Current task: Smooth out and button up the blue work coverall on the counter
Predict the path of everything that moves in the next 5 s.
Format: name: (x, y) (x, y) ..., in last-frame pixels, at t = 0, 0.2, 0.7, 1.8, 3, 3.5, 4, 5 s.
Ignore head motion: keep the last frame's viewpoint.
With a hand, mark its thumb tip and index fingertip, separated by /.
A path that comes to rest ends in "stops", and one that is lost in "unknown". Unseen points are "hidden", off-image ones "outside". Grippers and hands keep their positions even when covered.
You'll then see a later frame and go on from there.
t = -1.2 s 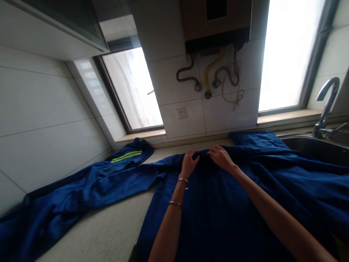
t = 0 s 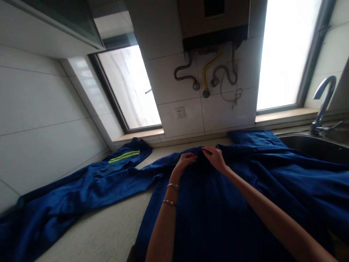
blue work coverall top with yellow chest stripes: (210, 198) (210, 198) (210, 199) (208, 199) (209, 198) (209, 198) (210, 197) (211, 189)
left hand: (196, 157)/(195, 157) (193, 155)/(193, 155) (195, 158)/(194, 158) (191, 153)/(191, 154) (192, 154)/(191, 151) (190, 155)/(190, 152) (189, 155)/(188, 152) (208, 146)/(215, 147)
right hand: (204, 151)/(202, 149) (202, 152)/(202, 154) (201, 150)/(201, 155) (197, 155)/(198, 155) (201, 149)/(200, 152) (211, 159)/(214, 148) (222, 146)/(222, 144) (211, 135)/(210, 133)

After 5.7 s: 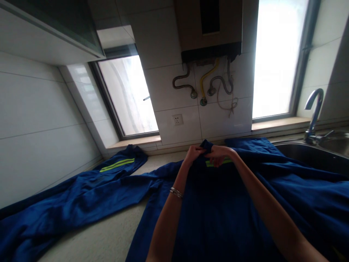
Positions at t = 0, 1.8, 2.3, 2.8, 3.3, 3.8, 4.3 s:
blue work coverall top with yellow chest stripes: (209, 201) (208, 199) (207, 198) (205, 197) (204, 197) (204, 194) (204, 190)
left hand: (206, 151)/(207, 153) (183, 153)/(185, 149) (182, 149)/(184, 152) (191, 154)/(190, 150) (189, 159)/(190, 156) unknown
right hand: (202, 158)/(211, 163) (216, 142)/(214, 140) (216, 144)/(213, 141) (209, 151)/(210, 149) (207, 155)/(209, 154) (206, 143)/(207, 144) (211, 137)/(210, 135)

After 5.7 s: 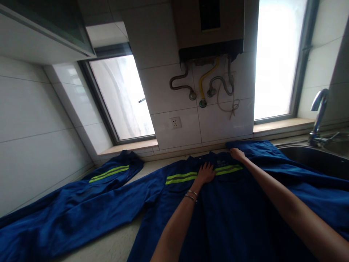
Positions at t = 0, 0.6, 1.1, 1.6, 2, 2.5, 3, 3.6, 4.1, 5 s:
left hand: (217, 172)/(214, 166) (216, 172)/(214, 166) (216, 172)/(214, 167) (216, 172)/(214, 167) (215, 172)/(214, 167) (215, 173)/(214, 167) (210, 170)/(212, 165) (180, 172)/(174, 168) (175, 172)/(170, 169) (173, 171)/(167, 166)
right hand: (230, 153)/(230, 154) (219, 158)/(219, 157) (219, 153)/(219, 153) (216, 154)/(216, 154) (216, 152)/(214, 152) (228, 153)/(227, 153) (203, 152)/(201, 151) (190, 155)/(192, 155) (193, 150)/(193, 152) (190, 148)/(189, 148)

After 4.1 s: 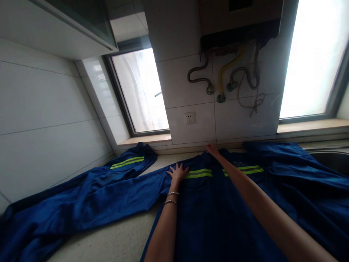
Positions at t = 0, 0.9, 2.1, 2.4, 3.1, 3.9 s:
left hand: (189, 167)/(183, 164) (186, 166)/(181, 161) (196, 169)/(192, 163) (197, 169)/(190, 163) (209, 169)/(209, 163) (215, 177)/(212, 168)
right hand: (207, 147)/(207, 148) (205, 144)/(203, 144) (197, 163)/(201, 157) (199, 164)/(202, 157) (209, 153)/(205, 151) (206, 149)/(204, 148)

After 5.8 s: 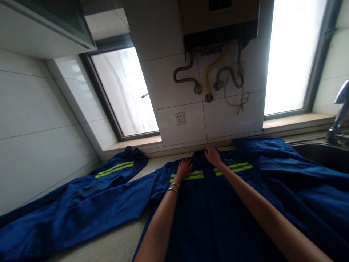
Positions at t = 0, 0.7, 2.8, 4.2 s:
blue work coverall top with yellow chest stripes: (213, 205) (213, 209) (211, 220) (220, 241)
left hand: (192, 165)/(192, 159) (186, 177)/(184, 170) unknown
right hand: (206, 152)/(205, 150) (214, 154)/(214, 149) (219, 172)/(222, 165) (209, 197)/(205, 191)

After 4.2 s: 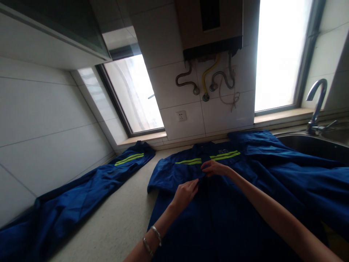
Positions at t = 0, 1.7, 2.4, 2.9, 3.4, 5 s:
left hand: (196, 187)/(200, 180) (132, 175)/(127, 172) (201, 172)/(199, 165) (200, 172)/(198, 165) (200, 171)/(198, 165) (175, 174)/(174, 176)
right hand: (204, 171)/(201, 168) (206, 165)/(203, 166) (212, 159)/(208, 158) unknown

